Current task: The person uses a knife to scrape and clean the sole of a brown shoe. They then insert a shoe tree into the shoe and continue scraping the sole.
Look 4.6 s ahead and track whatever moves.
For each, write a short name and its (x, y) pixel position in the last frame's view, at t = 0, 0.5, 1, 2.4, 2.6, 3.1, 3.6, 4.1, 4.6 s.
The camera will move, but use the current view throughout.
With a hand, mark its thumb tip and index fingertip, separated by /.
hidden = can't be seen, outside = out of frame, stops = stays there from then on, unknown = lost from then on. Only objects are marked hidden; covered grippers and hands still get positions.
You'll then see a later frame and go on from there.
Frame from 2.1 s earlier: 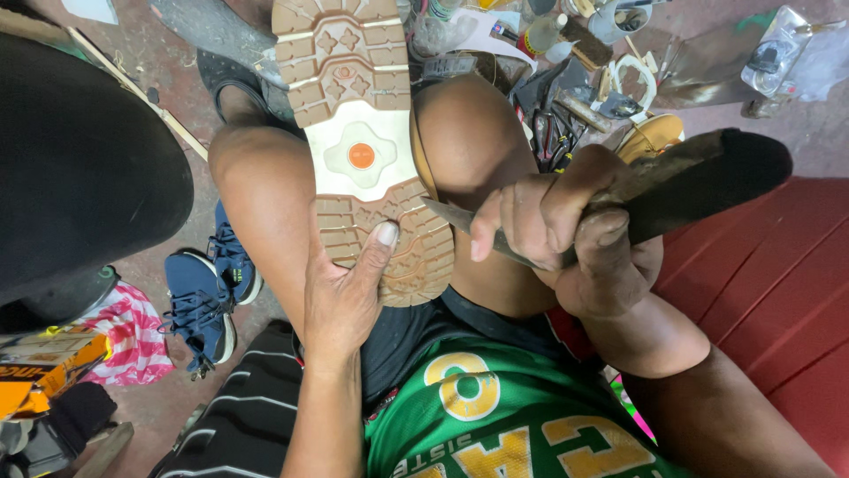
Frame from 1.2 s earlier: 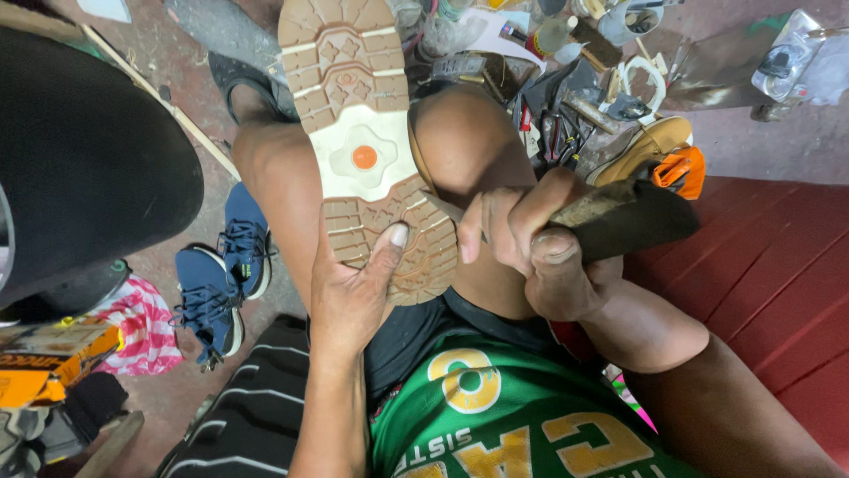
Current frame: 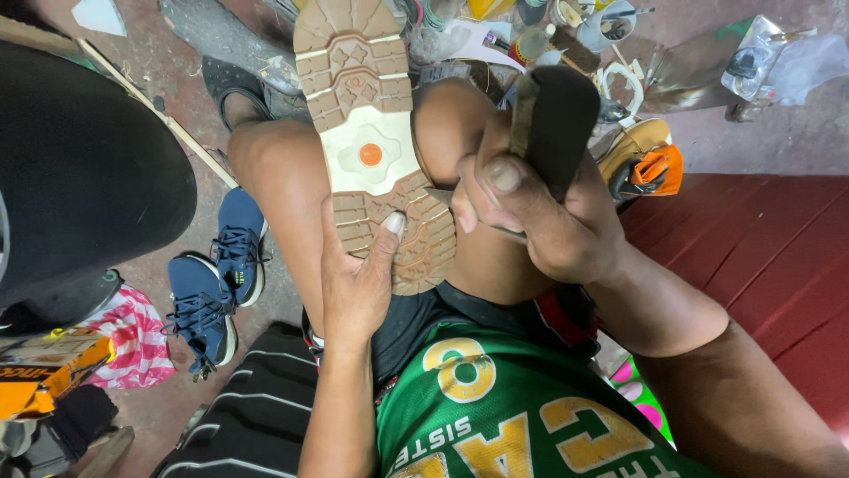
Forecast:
brown shoe with tan and white sole: (370, 154) (374, 157) (353, 150) (369, 161) (370, 160) (369, 164) (375, 161) (384, 159) (386, 158)
knife with dark handle: (515, 173) (488, 165) (487, 167) (511, 234) (511, 303) (452, 320) (439, 316) (428, 309) (426, 311)
left hand: (397, 219)/(368, 192) (401, 219)/(373, 189) (393, 220)/(362, 182) (350, 76)/(334, 19) (338, 62)/(318, 1) (311, 70)/(303, 30) (322, 71)/(311, 25) (328, 66)/(324, 28) (336, 68)/(330, 27)
right hand: (499, 172)/(509, 201) (464, 153)/(483, 200) (480, 176)/(487, 190) (486, 248)/(491, 251) (487, 356)/(485, 325) (415, 370)/(447, 326) (419, 343)/(434, 320) (418, 333)/(416, 314) (423, 333)/(424, 314)

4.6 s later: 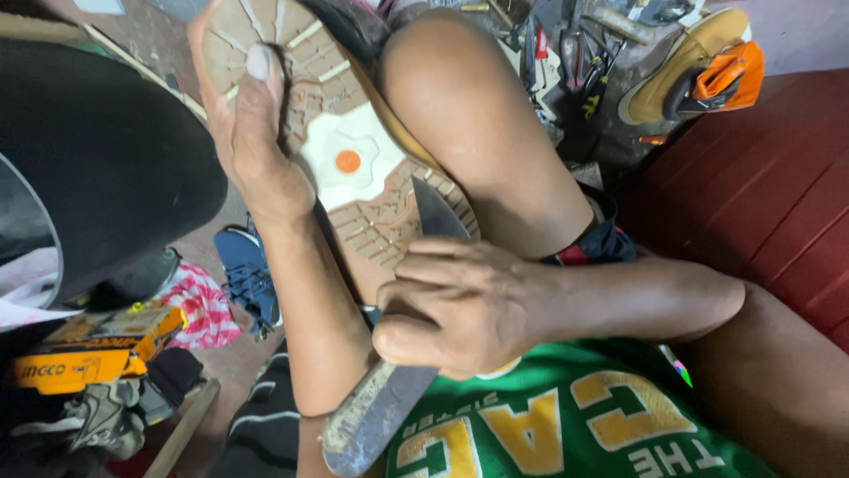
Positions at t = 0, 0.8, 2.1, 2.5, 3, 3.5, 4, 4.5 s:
brown shoe with tan and white sole: (348, 158) (339, 163) (323, 169) (320, 170) (319, 169) (322, 171) (330, 167) (333, 171)
knife with dark handle: (415, 325) (430, 297) (503, 215) (518, 237) (513, 217) (491, 206) (492, 316) (436, 336)
left hand: (257, 68)/(248, 11) (248, 87)/(238, 16) (237, 75)/(208, 4) (226, 75)/(198, 4) (235, 77)/(197, 13) (240, 80)/(209, 15) (242, 85)/(201, 22) (238, 92)/(209, 32)
right hand: (415, 346)/(410, 333) (439, 322)/(421, 300) (486, 236)/(484, 232) (532, 260)/(510, 255) (531, 253)/(497, 229) (492, 229)/(478, 235) (463, 393)/(479, 332) (397, 402)/(418, 346)

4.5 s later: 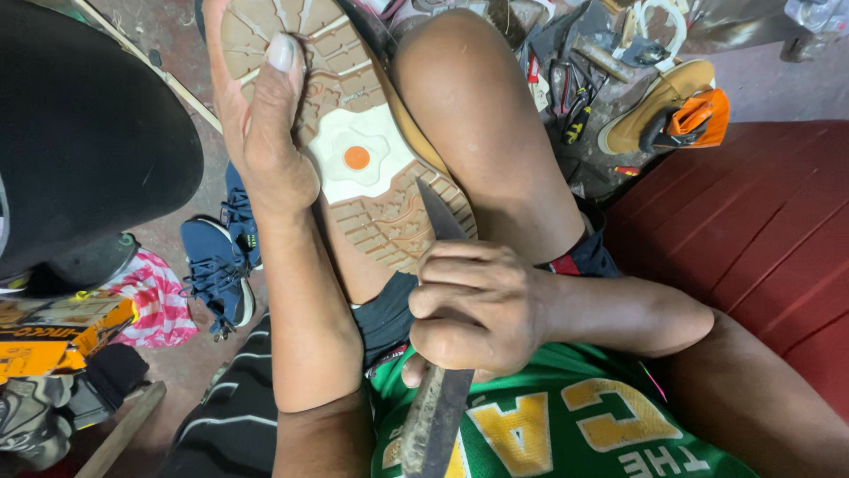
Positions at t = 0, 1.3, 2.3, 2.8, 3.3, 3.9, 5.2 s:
knife with dark handle: (448, 325) (429, 308) (574, 238) (535, 249) (555, 250) (484, 323) (491, 290)
left hand: (279, 60)/outside (283, 58)/outside (273, 59)/outside (281, 52)/outside (275, 42)/outside (280, 47)/outside (282, 46)/outside
right hand: (404, 389)/(431, 334) (395, 358)/(421, 317) (590, 263)/(549, 256) (524, 274)/(515, 258) (560, 329)/(527, 294) (446, 384)/(462, 327) (460, 361)/(471, 308)

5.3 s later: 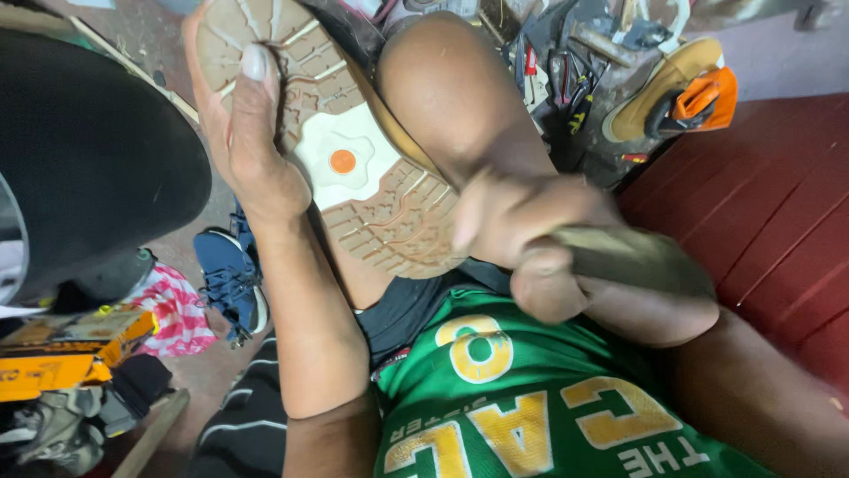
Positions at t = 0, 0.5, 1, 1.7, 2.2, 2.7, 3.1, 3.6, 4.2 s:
knife with dark handle: (550, 246) (551, 244) (539, 232) (519, 240) (505, 246) (503, 203) (621, 298) (544, 227) (532, 238)
left hand: (247, 70)/(235, 7) (247, 64)/(213, 1) (244, 64)/(222, 7) (256, 73)/(252, 23) (260, 75)/(237, 20) (265, 76)/(232, 14) (254, 82)/(219, 10) (248, 90)/(212, 26) (266, 91)/(233, 35)
right hand: (568, 291)/(517, 269) (557, 274)/(530, 264) (566, 251)/(525, 251) (525, 265)/(498, 252) (498, 275)/(483, 257) (511, 223)/(495, 221) (646, 334)/(563, 307) (568, 257)/(523, 239) (543, 251)/(517, 242)

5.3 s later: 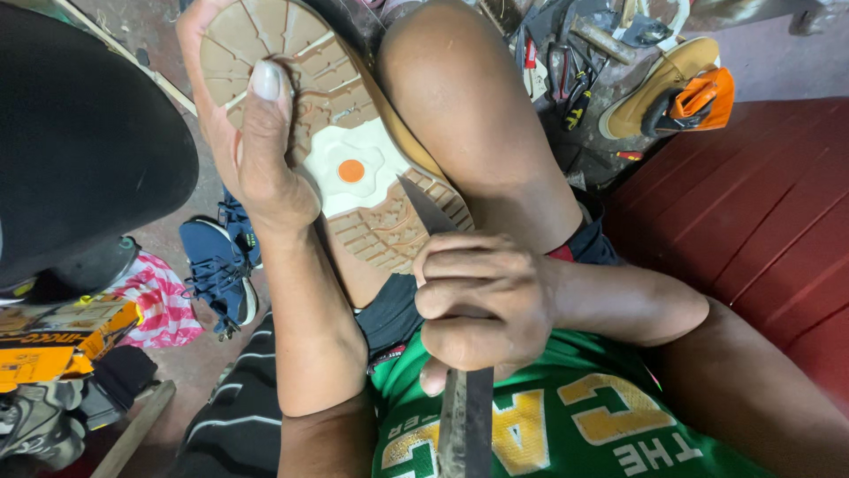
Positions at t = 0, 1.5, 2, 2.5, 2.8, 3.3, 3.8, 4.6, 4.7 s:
brown shoe with tan and white sole: (349, 159) (333, 125) (340, 136) (335, 137) (349, 144) (321, 171) stops
knife with dark handle: (464, 325) (601, 215) (570, 234) (532, 232) (590, 177) (580, 243) (569, 271) (563, 266) (564, 265)
left hand: (267, 81)/(245, 17) outside (260, 16)/outside (254, 9)/outside (258, 39)/outside (251, 128)/(228, 43) (250, 131)/(225, 54) stops
right hand: (422, 394)/(440, 336) (649, 236)/(569, 222) (577, 263)/(540, 251) (538, 259)/(514, 247) (670, 186)/(585, 217) (607, 277)/(555, 266) (591, 309)/(540, 288) (547, 291)/(532, 285) (531, 279)/(534, 285)

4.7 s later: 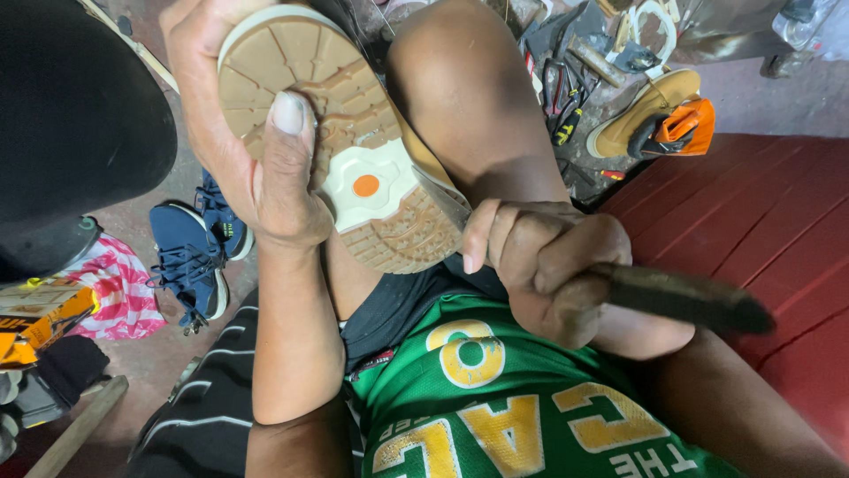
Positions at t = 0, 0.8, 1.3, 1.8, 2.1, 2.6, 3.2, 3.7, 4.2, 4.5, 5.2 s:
brown shoe with tan and white sole: (354, 161) (357, 160) (354, 159) (360, 155) (357, 152) (362, 153) (363, 151) (365, 152) (371, 152) (375, 148) (367, 144)
knife with dark handle: (584, 275) (575, 257) (553, 253) (558, 255) (548, 246) (462, 347) (452, 335) (452, 337) (455, 332) (448, 331) (428, 328)
left hand: (298, 109)/(265, 32) (305, 114)/(277, 40) (303, 114)/(275, 36) (302, 99)/(278, 30) (292, 93)/(268, 21) (304, 98)/(281, 22) (303, 107)/(276, 14) (303, 107)/(275, 15) (315, 106)/(285, 18) (319, 99)/(293, 12) (300, 91)/(269, 2)
right hand: (555, 286)/(548, 293) (571, 276)/(552, 277) (567, 291)/(532, 278) (568, 286)/(540, 276) (555, 278)/(527, 264) (427, 424)/(455, 363) (411, 407)/(441, 347) (412, 404)/(440, 349) (413, 396)/(447, 344) (409, 384)/(447, 342) (386, 381)/(414, 346)

